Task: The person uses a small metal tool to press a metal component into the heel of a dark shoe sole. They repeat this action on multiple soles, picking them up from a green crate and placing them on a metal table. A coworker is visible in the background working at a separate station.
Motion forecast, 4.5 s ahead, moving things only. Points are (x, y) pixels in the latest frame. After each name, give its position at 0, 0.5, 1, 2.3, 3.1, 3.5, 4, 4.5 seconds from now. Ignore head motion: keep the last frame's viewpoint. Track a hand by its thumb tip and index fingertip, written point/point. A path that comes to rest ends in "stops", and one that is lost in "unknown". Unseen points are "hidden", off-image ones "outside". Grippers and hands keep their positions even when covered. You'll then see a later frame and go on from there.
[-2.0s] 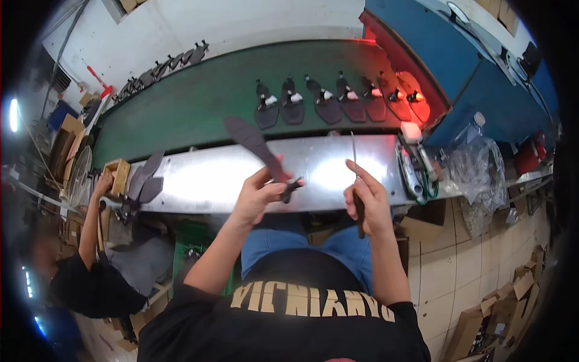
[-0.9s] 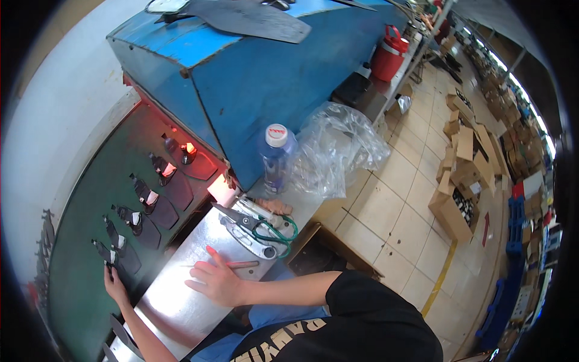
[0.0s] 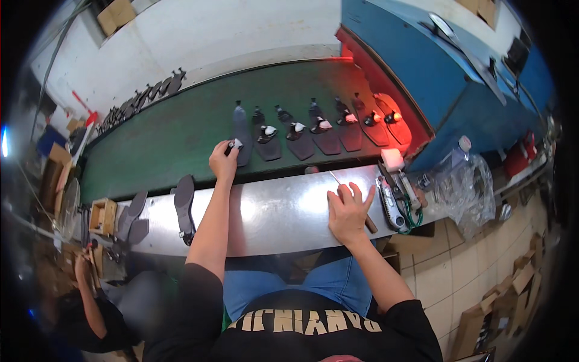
dark shoe sole: (242, 134) (274, 216) (289, 223) (278, 249) (281, 255) stops
black shoe heel with metal tip: (233, 147) (244, 224) (250, 232) (249, 243) (255, 251) (259, 255) (260, 247) (258, 249)
left hand: (235, 148)/(230, 141) (242, 221)/(244, 203) (242, 232)/(250, 222) (251, 251)/(251, 236) (253, 262)/(254, 245) (251, 265)/(258, 250) (254, 255)/(260, 237) (256, 257)/(264, 240)
right hand: (334, 202)/(332, 195) (283, 201)/(273, 188) (285, 244)/(297, 230) (282, 260)/(273, 239) (279, 262)/(268, 241) (278, 264)/(266, 244) (278, 258)/(272, 247) (275, 262)/(267, 253)

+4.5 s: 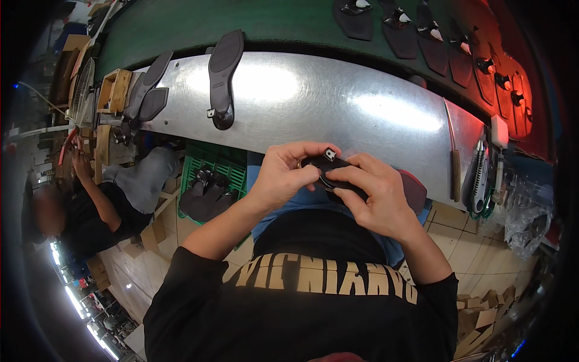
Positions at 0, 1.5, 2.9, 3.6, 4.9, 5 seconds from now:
thin metal tool with wooden handle: (453, 150) (453, 150) (453, 138) (347, 171) (308, 203) (348, 168)
dark shoe sole: (358, 184) (361, 191) (335, 96) (370, 112) (371, 106) (291, 68)
black shoe heel with metal tip: (326, 164) (323, 186) (289, 143) (313, 166) (288, 146) (291, 163)
left hand: (316, 171)/(334, 150) (321, 166)/(337, 169) (284, 126)/(299, 116) (317, 132)/(323, 141) (261, 97)/(297, 124) (271, 99)/(301, 123)
right hand: (341, 189)/(337, 174) (341, 185)/(351, 182) (453, 144)/(461, 130) (349, 177)/(344, 152) (336, 199)/(328, 191) (349, 183)/(342, 161)

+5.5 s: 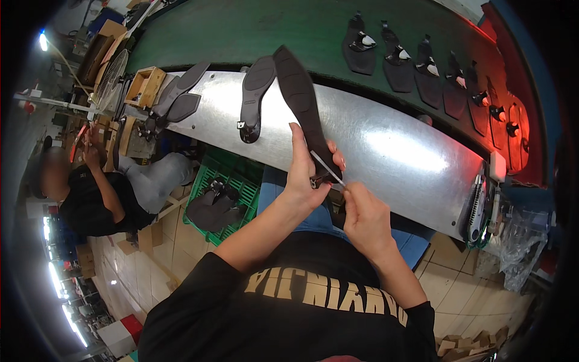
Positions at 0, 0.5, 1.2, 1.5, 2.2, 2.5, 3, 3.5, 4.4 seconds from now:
thin metal tool with wooden handle: (343, 185) (351, 180) (395, 167) (451, 166) (452, 183) stops
dark shoe sole: (304, 109) (327, 106) (305, 82) (233, 94) (234, 104) stops
black shoe heel with metal tip: (320, 178) (324, 171) (290, 143) (225, 125) (220, 147) (219, 145) (216, 141) stops
dark shoe sole: (358, 49) (358, 49) (358, 49) (358, 49) (358, 49) (358, 49) (358, 37) (375, 170) (355, 194)
black shoe heel with metal tip: (363, 42) (363, 42) (363, 42) (363, 42) (363, 42) (363, 42) (358, 43) (353, 158) (327, 175)
left hand: (290, 124)/(326, 149) (301, 114)/(341, 138) (291, 95)/(304, 95) (229, 96)/(233, 93) (237, 156)/(237, 144) (325, 62)/(316, 37) (357, 49)/(350, 39) (347, 160)/(346, 148) (320, 180)/(329, 158)
right hand: (346, 196)/(348, 193) (342, 204)/(344, 191) (388, 165)/(388, 139) (453, 176)/(454, 160) (407, 158)/(406, 143) (412, 154)/(412, 142) (410, 151)/(410, 141) (397, 166)/(398, 152) (352, 210)/(360, 180)

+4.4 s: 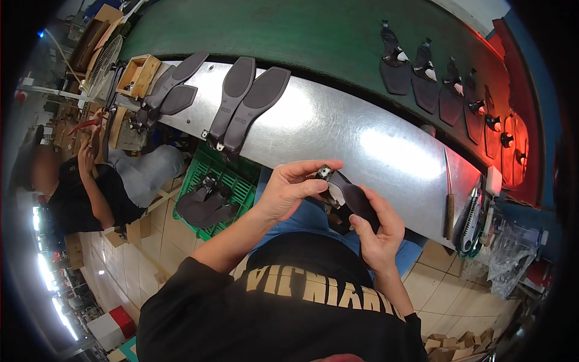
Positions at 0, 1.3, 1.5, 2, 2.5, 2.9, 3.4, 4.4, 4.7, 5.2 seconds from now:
dark shoe sole: (356, 203) (356, 211) (357, 214) (355, 217) (355, 219) (348, 218) (349, 208) (350, 218) (348, 217) (342, 141)
black shoe heel with metal tip: (329, 183) (333, 191) (334, 196) (336, 198) (335, 198) (331, 196) (333, 190) (326, 210) (317, 213) (289, 172)
left hand: (322, 186)/(332, 165) (321, 200)/(333, 176) (319, 204)/(333, 182) (320, 201)/(340, 185) (322, 201)/(340, 182) (322, 200)/(339, 184) (325, 192)/(340, 180) (330, 203)/(335, 201) (326, 205)/(330, 204) (292, 156)/(304, 149)
right hand: (352, 218)/(362, 189) (351, 219)/(357, 193) (351, 221)/(355, 195) (350, 220)/(353, 196) (346, 219)/(344, 209) (335, 225)/(340, 210) (337, 218)/(343, 208) (341, 214)/(350, 213) (339, 216)/(343, 213) (449, 179)/(460, 167)

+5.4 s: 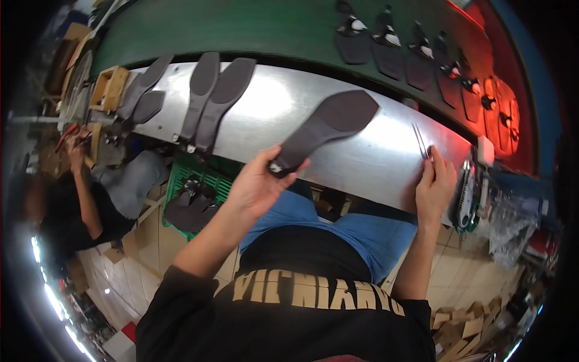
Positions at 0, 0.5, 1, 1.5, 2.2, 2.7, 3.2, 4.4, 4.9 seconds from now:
thin metal tool with wooden handle: (425, 158) (318, 191) (318, 198) (321, 193) (333, 183) (317, 163) (308, 183) (445, 157) (449, 169)
dark shoe sole: (324, 129) (357, 130) (357, 163) (354, 154) (366, 109) (324, 92) (304, 88) (206, 94) (206, 94)
black shoe heel with metal tip: (278, 168) (298, 183) (288, 174) (282, 170) (292, 175) (296, 178) (292, 176) (172, 139) (172, 139)
black shoe heel with metal tip: (354, 28) (354, 28) (354, 28) (354, 28) (354, 28) (354, 28) (354, 28) (354, 28) (343, 20)
left hand: (275, 145)/(290, 145) (299, 147)/(310, 154) (251, 136)/(295, 151) (233, 137)/(286, 157) (268, 124)/(298, 144) (264, 130)/(307, 143) (283, 132)/(298, 152) (172, 109)/(173, 107) (340, 29)/(325, 16)
right hand: (428, 164)/(431, 149) (322, 196)/(319, 167) (320, 202)/(313, 172) (324, 199)/(313, 193) (334, 187)/(324, 168) (324, 170)/(322, 157) (311, 190)/(317, 191) (445, 165)/(450, 147) (401, 150)/(400, 139)

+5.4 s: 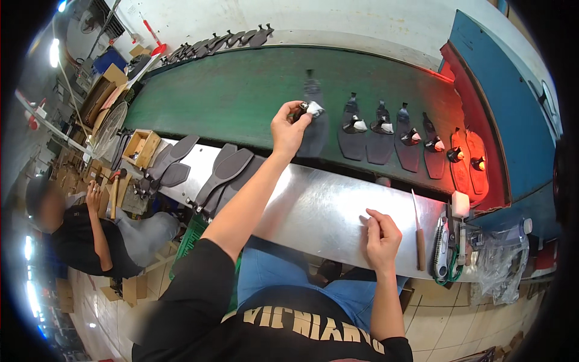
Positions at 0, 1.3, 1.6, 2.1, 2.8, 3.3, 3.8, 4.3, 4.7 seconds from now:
dark shoe sole: (312, 118) (324, 257) (323, 259) (323, 260) (321, 272) (322, 273) (323, 271) (320, 272) (318, 264)
black shoe heel with metal tip: (308, 110) (289, 242) (288, 243) (289, 244) (291, 256) (299, 258) (303, 252) (299, 250) (297, 247)
left hand: (312, 118)/(308, 108) (290, 245)/(297, 230) (290, 246)/(298, 231) (289, 251)/(297, 235) (285, 262)/(296, 248) (287, 262)/(305, 247) (291, 257)/(308, 241) (292, 255)/(308, 242) (291, 248)/(307, 238)
right hand: (372, 221)/(369, 216) (319, 270)/(323, 245) (319, 271)/(321, 248) (320, 271)/(318, 249) (314, 274)/(311, 253) (314, 273)/(312, 253) (313, 269)/(310, 261) (305, 276)/(307, 264) (306, 274)/(308, 263)

